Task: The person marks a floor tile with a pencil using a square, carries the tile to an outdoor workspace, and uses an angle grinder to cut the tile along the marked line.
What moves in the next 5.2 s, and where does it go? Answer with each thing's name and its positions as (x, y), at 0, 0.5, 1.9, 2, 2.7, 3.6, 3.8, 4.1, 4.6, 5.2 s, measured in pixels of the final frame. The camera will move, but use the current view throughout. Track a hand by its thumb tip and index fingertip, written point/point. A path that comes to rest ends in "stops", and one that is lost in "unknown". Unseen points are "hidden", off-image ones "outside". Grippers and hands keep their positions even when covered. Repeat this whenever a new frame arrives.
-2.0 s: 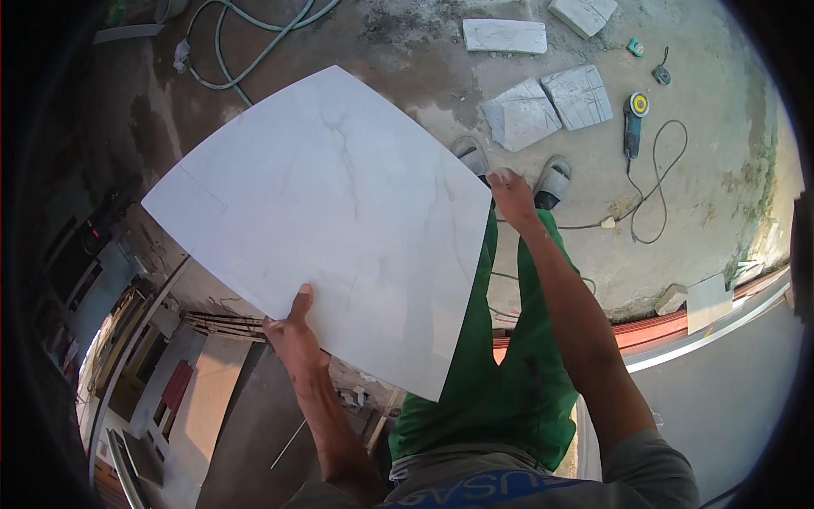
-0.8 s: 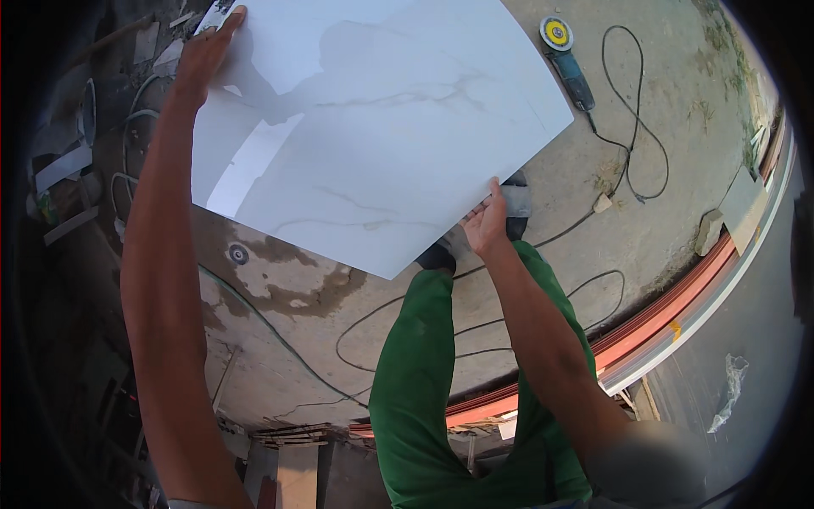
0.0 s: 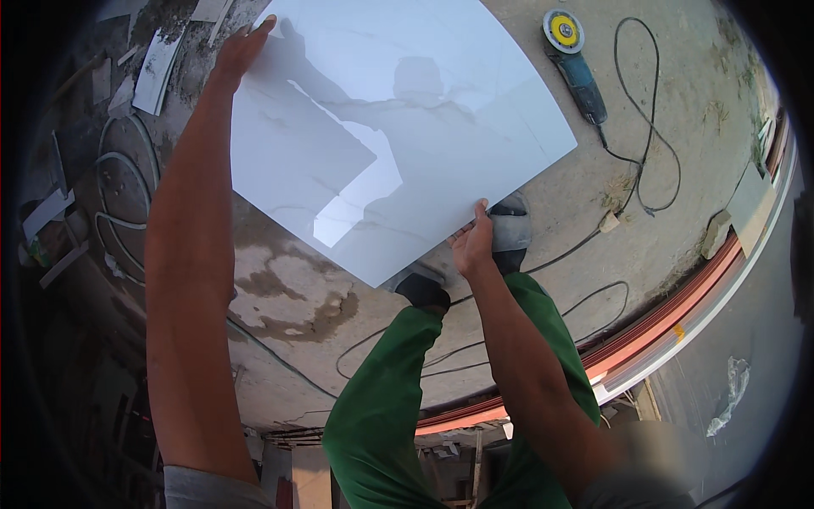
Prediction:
large white marble-look tile: (392, 127) (374, 96) (374, 96) (374, 96) (374, 96) (374, 96) (374, 96) (374, 96) (369, 91) (393, 94)
left hand: (273, 19)/(252, 27) (380, 344)/(370, 335) unknown
right hand: (483, 200)/(463, 198) (501, 295)/(507, 293) (650, 346)/(663, 312) (651, 339)/(663, 305) (611, 298)/(611, 251) (541, 143)/(567, 121) (539, 142)/(568, 121) (537, 136)/(559, 124) (544, 121)/(551, 133) (555, 101)/(564, 124)

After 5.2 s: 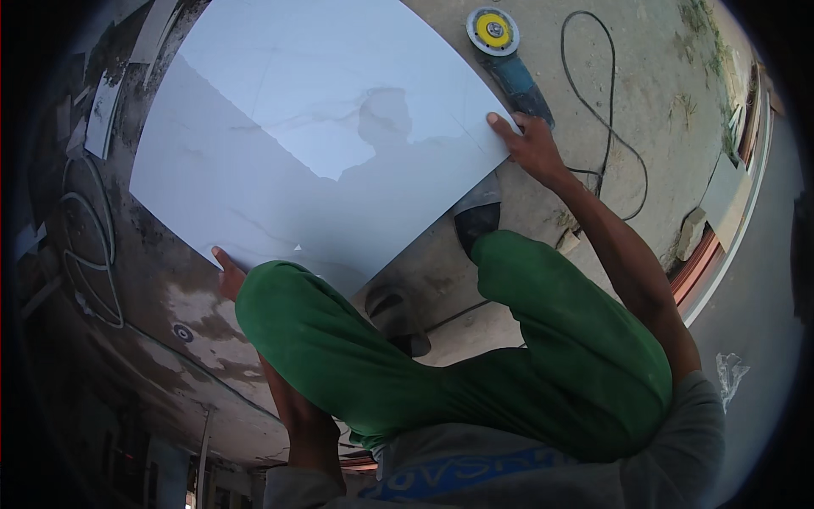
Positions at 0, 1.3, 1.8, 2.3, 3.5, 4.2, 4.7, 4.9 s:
large white marble-look tile: (318, 127) (287, 119) stops
teal corded angle grinder: (507, 66) (512, 76) (431, 58) (404, 59) (222, 21) (227, 27) (220, 15) (219, 17)
left hand: (213, 247)/(236, 263) (480, 66)/(523, 95) (405, 65)/(451, 75) (358, 58)/(417, 65) (217, 32)/(239, 29) (210, 34)/(233, 30) stops
right hand: (490, 117)/(506, 142) (550, 157)/(519, 135) (451, 152)/(444, 132) (412, 144)/(412, 133) (238, 55)/(262, 44) (242, 68)/(267, 53) (233, 55)/(257, 45) (233, 54)/(256, 45)

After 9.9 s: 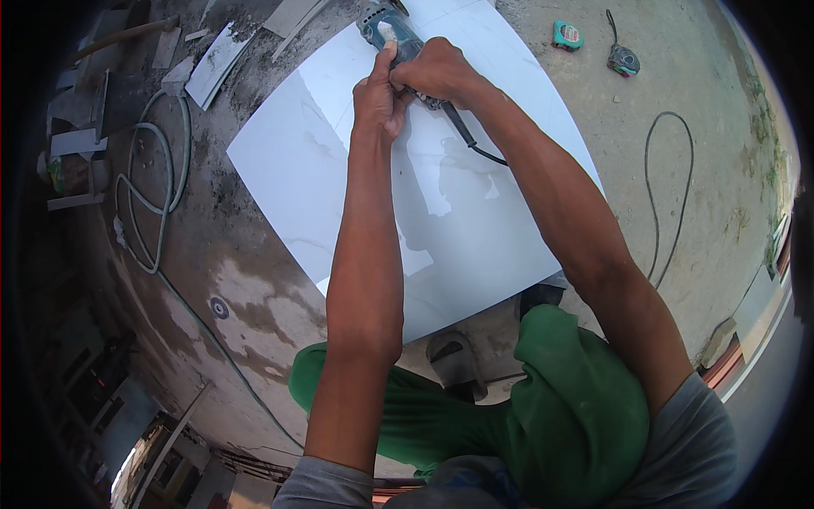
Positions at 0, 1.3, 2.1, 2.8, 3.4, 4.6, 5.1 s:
teal corded angle grinder: (393, 34) (401, 40) (403, 43) (406, 45) (409, 49) (451, 47) (451, 47)
left hand: (389, 46)/(401, 56) (399, 52)/(411, 67) (403, 57)/(414, 72) (407, 58)/(417, 73) (414, 67)/(425, 78) (450, 64)/(454, 70) (450, 65)/(455, 73)
right hand: (400, 81)/(420, 80) (407, 88)/(429, 88) (411, 94)/(432, 95) (414, 95)/(435, 96) (425, 105)/(448, 107) (461, 104)/(480, 107) (462, 105)/(480, 106)

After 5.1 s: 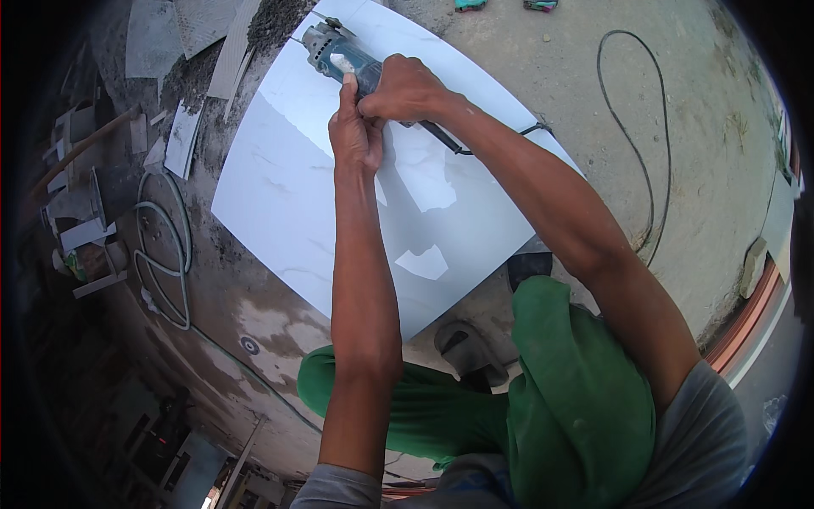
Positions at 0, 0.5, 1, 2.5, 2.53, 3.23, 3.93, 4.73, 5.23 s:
teal corded angle grinder: (346, 60) (346, 59) (349, 61) (360, 69) (361, 69) (376, 79) (395, 93) (387, 87) (353, 61)
left hand: (349, 78)/(366, 79) (348, 76)/(365, 77) (353, 75)/(374, 84) (363, 85)/(383, 90) (365, 85)/(385, 90) (380, 99)/(401, 103) (399, 113)/(423, 119) (391, 104)/(415, 111) (359, 78)/(379, 85)
right hand: (374, 109)/(397, 101) (373, 106)/(397, 96) (376, 108)/(400, 96) (389, 117)/(410, 109) (391, 117)/(411, 109) (409, 132)/(430, 126) (425, 150)/(448, 145) (419, 138)/(440, 133) (382, 108)/(405, 97)

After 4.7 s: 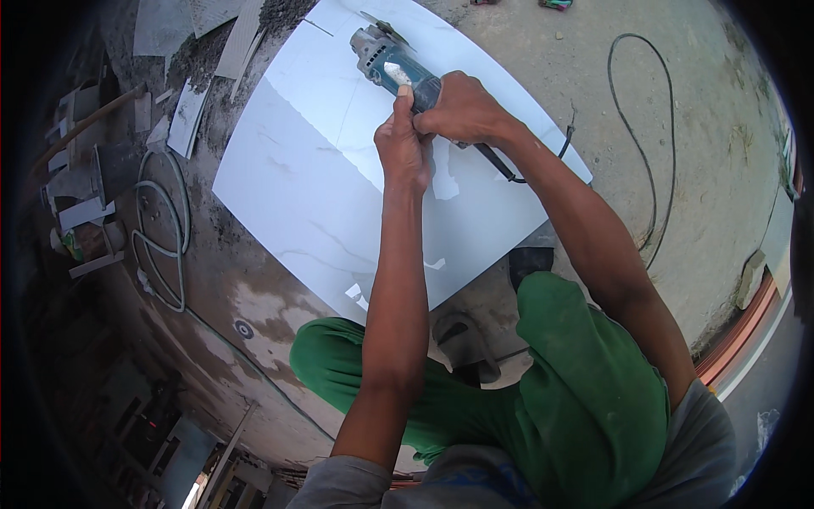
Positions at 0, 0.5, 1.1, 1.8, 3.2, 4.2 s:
teal corded angle grinder: (399, 71) (366, 45) (596, 106) (521, 110) (417, 85) (418, 86)
left hand: (403, 88)/(425, 98) (371, 61)/(390, 71) (612, 151)/(610, 169) (545, 142)/(548, 141) (427, 100)/(433, 104) (425, 101)/(434, 107)
right hand: (428, 124)/(449, 121) (393, 92)/(415, 84) (590, 189)/(605, 184) (543, 178)/(553, 167) (447, 138)/(458, 120) (443, 138)/(456, 124)

